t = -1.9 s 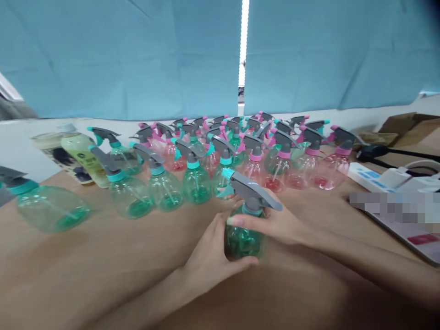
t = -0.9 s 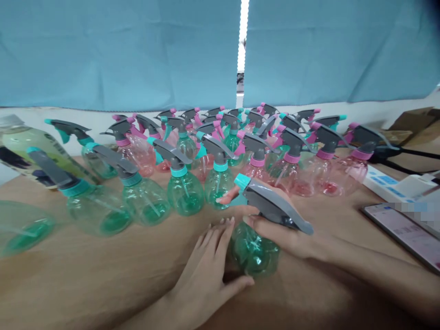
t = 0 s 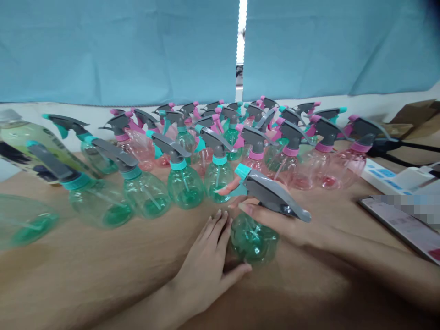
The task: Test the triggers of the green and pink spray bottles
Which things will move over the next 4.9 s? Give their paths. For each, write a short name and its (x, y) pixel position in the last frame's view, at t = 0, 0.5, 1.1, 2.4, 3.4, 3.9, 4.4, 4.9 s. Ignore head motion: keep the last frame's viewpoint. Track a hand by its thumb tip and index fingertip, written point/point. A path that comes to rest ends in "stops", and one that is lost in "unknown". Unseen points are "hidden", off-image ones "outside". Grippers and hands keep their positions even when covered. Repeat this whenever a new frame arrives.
right hand: (244, 211)/(235, 209) (240, 202)/(248, 209) (239, 201)/(232, 195) unknown

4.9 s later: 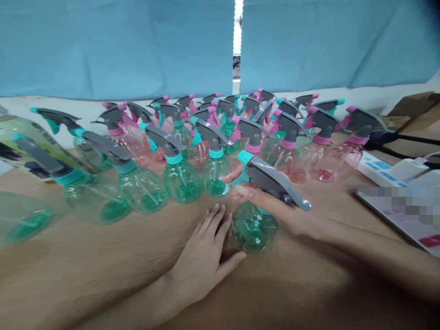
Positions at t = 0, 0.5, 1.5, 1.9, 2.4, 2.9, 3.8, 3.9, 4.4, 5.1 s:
green spray bottle with grey and teal trigger: (256, 218) (257, 218) (259, 219) (260, 219) (258, 219) (257, 219) (258, 219) (257, 220) (257, 220) (265, 223)
right hand: (237, 192)/(233, 186) (237, 191)/(235, 186) (241, 188)/(250, 197) (244, 189)/(278, 198) (239, 195)/(236, 189) (238, 195)/(233, 187) (237, 198)/(229, 182) (238, 197)/(229, 180) (238, 197)/(231, 188) (246, 198)/(265, 206)

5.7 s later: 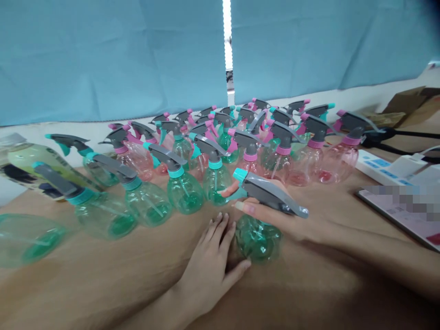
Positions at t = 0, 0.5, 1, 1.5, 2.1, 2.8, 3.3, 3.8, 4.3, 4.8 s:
green spray bottle with grey and teal trigger: (259, 227) (260, 227) (259, 227) (260, 223) (262, 228) (245, 234) (131, 307) (17, 320) (45, 249) (59, 230)
green spray bottle with grey and teal trigger: (100, 208) (100, 208) (100, 208) (100, 208) (100, 208) (100, 208) (100, 208) (100, 208) (100, 208) (40, 251)
left hand: (248, 262)/(237, 225) (249, 263)/(237, 224) (249, 263)/(238, 226) (249, 263)/(236, 225) (249, 263)/(238, 225) (247, 265)/(233, 218) (162, 326)/(129, 271) outside (47, 265)/(20, 252) (63, 244)/(29, 227)
right hand: (241, 209)/(233, 201) (241, 207)/(232, 200) (240, 206)/(232, 200) (241, 198)/(240, 200) (240, 205)/(247, 208) (224, 209)/(218, 194) (37, 321)/(60, 277) outside (38, 198)/(68, 172) (57, 198)/(82, 180)

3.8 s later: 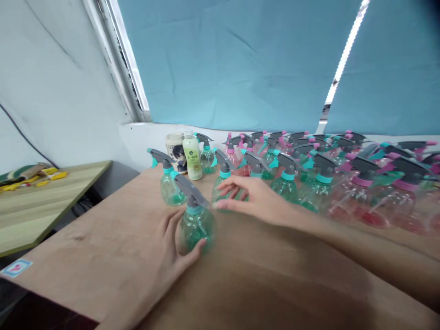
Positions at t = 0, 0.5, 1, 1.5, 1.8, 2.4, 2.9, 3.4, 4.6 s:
green spray bottle with grey and teal trigger: (197, 223) (193, 192) (198, 184) stops
green spray bottle with grey and teal trigger: (225, 185) (225, 185) (224, 188) (233, 219) (273, 239) (376, 256) (377, 243) stops
left hand: (201, 235)/(189, 210) (196, 201)/(185, 188) (201, 193)/(188, 176) (243, 241)/(224, 202) (289, 268)/(265, 217) (425, 312)/(369, 232) (363, 283)/(347, 223) (341, 268)/(332, 231) (340, 268)/(330, 236)
right hand: (215, 207)/(215, 191) (216, 159)/(225, 149) (218, 163)/(224, 157) (225, 188)/(231, 177) (285, 226)/(270, 190) (399, 226)/(384, 215) (390, 215)/(393, 214) (394, 216)/(396, 209) (376, 208)/(360, 197)

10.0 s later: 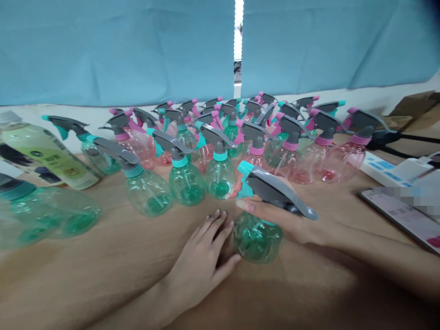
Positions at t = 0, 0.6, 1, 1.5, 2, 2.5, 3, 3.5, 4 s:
right hand: (239, 205)/(239, 203) (238, 204)/(234, 196) (239, 204)/(231, 193) (242, 205)/(231, 193) (240, 206)/(230, 194) (239, 205)/(233, 194) (240, 206)/(240, 205) (243, 207)/(254, 211) (239, 207)/(230, 192)

